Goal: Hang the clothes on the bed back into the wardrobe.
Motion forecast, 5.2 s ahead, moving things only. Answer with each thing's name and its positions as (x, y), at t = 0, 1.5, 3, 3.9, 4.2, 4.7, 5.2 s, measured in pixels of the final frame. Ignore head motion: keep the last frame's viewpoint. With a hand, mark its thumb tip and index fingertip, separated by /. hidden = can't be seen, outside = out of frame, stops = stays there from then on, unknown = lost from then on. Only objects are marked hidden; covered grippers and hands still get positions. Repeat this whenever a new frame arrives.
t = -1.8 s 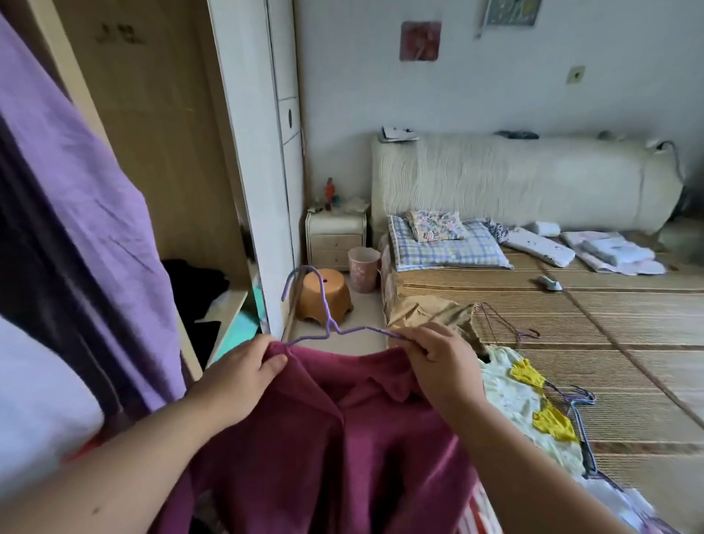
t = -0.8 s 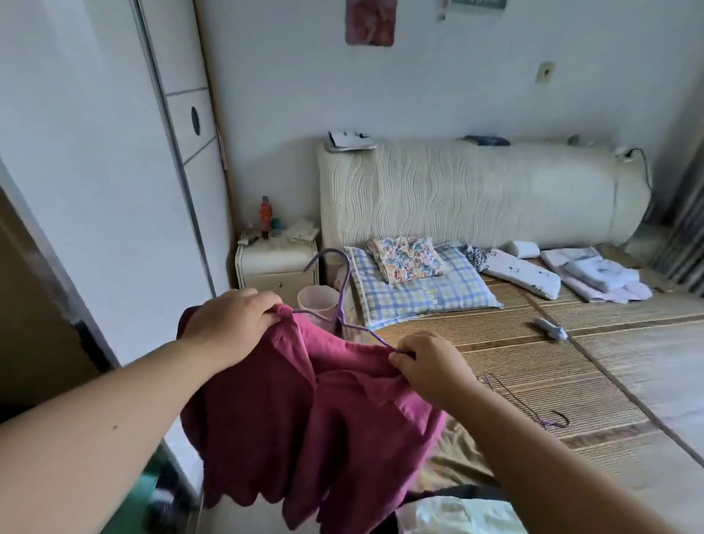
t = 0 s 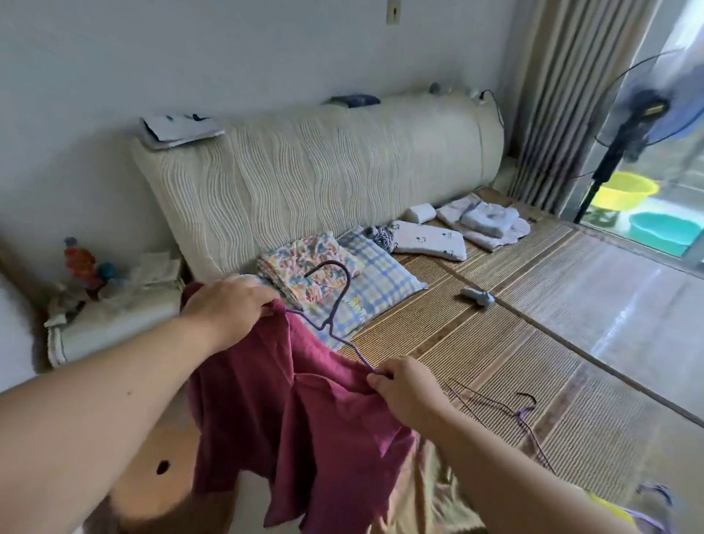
magenta collared shirt on hanger: (297, 424) (366, 366) stops
left hand: (274, 303)/(283, 296) (403, 317)/(413, 306) unknown
right hand: (371, 375)/(378, 386) (422, 344)/(441, 334) unknown

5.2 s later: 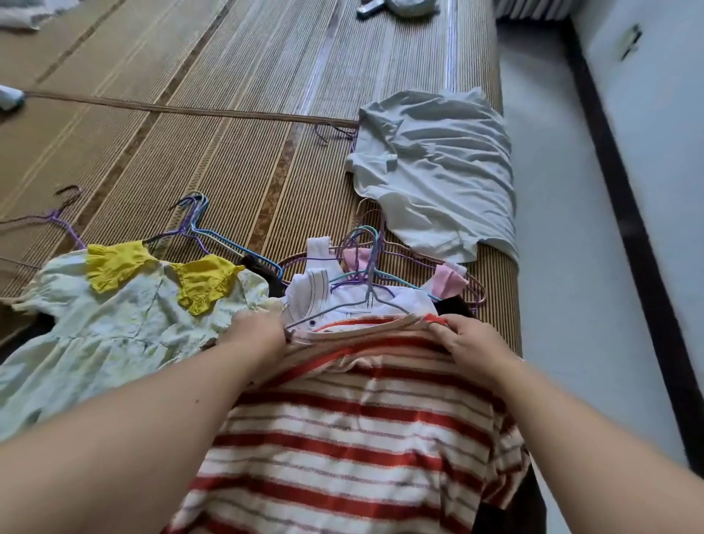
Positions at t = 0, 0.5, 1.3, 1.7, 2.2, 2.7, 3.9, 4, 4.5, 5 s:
red striped T-shirt on hanger: (352, 435) (329, 472) hidden hidden outside outside (426, 154) (426, 151) (444, 150) (444, 150)
left hand: (294, 337)/(279, 335) (234, 261)/(241, 252) unknown
right hand: (428, 321)/(425, 325) (568, 317)/(563, 338) unknown

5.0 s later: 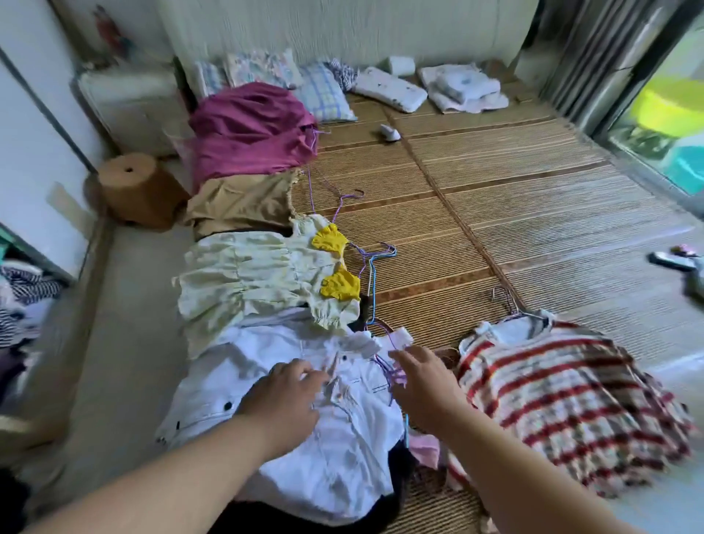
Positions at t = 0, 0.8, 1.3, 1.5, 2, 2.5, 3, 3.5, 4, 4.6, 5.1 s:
white button-up shirt on hanger: (292, 424) (283, 413) (294, 405) (297, 402) (102, 391) outside outside outside outside (71, 1) outside
left hand: (318, 399)/(329, 369) (319, 430)/(327, 396) (326, 394)/(331, 353) (304, 339)/(316, 293) (57, 269)/(47, 289) outside outside outside outside outside outside
right hand: (389, 385)/(386, 351) (378, 400)/(389, 397) (360, 394)/(360, 385) (351, 371)/(348, 364) (143, 286)/(118, 293) outside outside outside outside (142, 24)/(142, 32) (216, 44)/(210, 45)

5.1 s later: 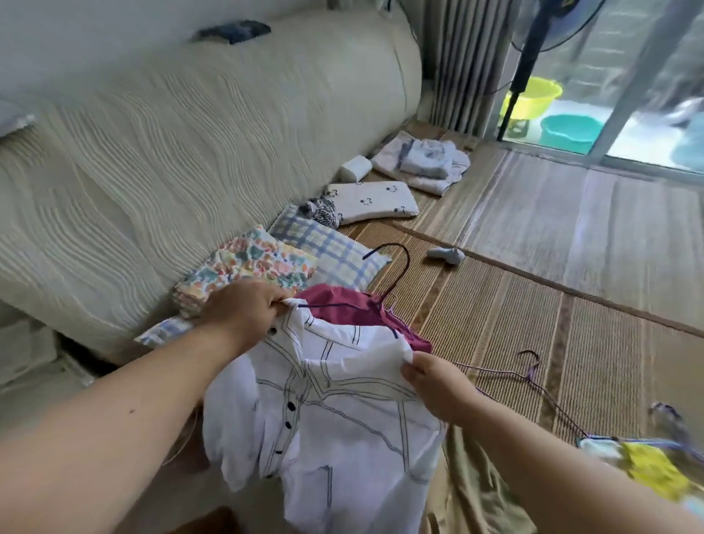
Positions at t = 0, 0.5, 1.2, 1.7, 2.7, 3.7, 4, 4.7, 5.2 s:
white button-up shirt on hanger: (330, 418) (351, 377) (592, 400) stops
left hand: (285, 297)/(288, 306) (343, 292)/(349, 297) (377, 318)/(382, 304) (497, 433)/(534, 398) unknown
right hand: (400, 365)/(407, 380) (402, 344)/(411, 341) (402, 362)/(416, 341) (526, 457)/(572, 427) unknown

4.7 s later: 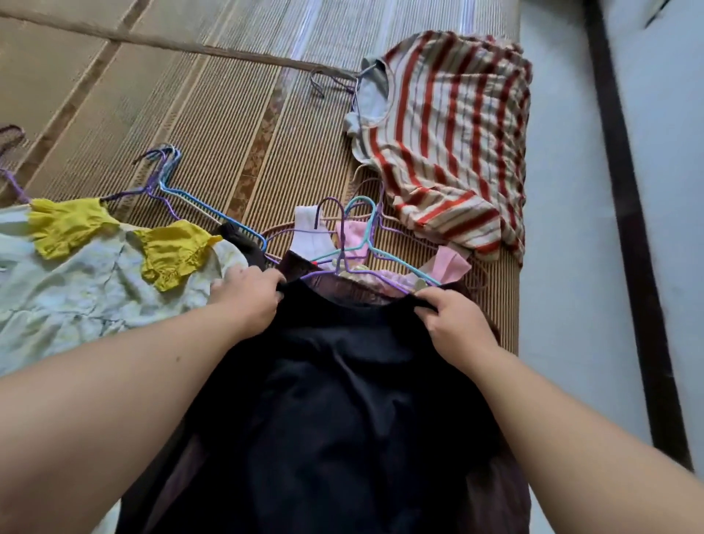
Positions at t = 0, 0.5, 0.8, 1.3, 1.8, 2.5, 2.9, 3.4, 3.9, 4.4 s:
black T-shirt on hanger: (341, 424) (379, 434) (602, 518) outside outside outside (609, 17) (463, 92) (449, 127) (468, 112)
left hand: (277, 288)/(274, 280) (289, 238)/(291, 226) unknown
right hand: (411, 309)/(405, 297) (665, 311)/(622, 304) unknown

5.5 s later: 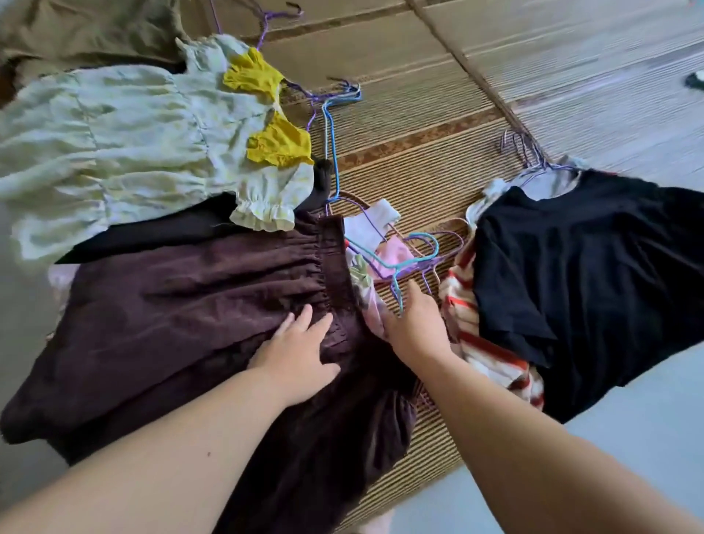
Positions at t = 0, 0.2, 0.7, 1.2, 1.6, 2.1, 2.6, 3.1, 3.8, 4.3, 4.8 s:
dark brown shorts on hanger: (220, 352) (224, 355) (258, 405) (322, 386) hidden hidden hidden outside outside outside outside
left hand: (341, 362)/(331, 305) (341, 368)/(335, 312) (273, 252)/(281, 161) unknown
right hand: (385, 304)/(401, 295) (406, 323)/(407, 324) (369, 349)/(352, 339) unknown

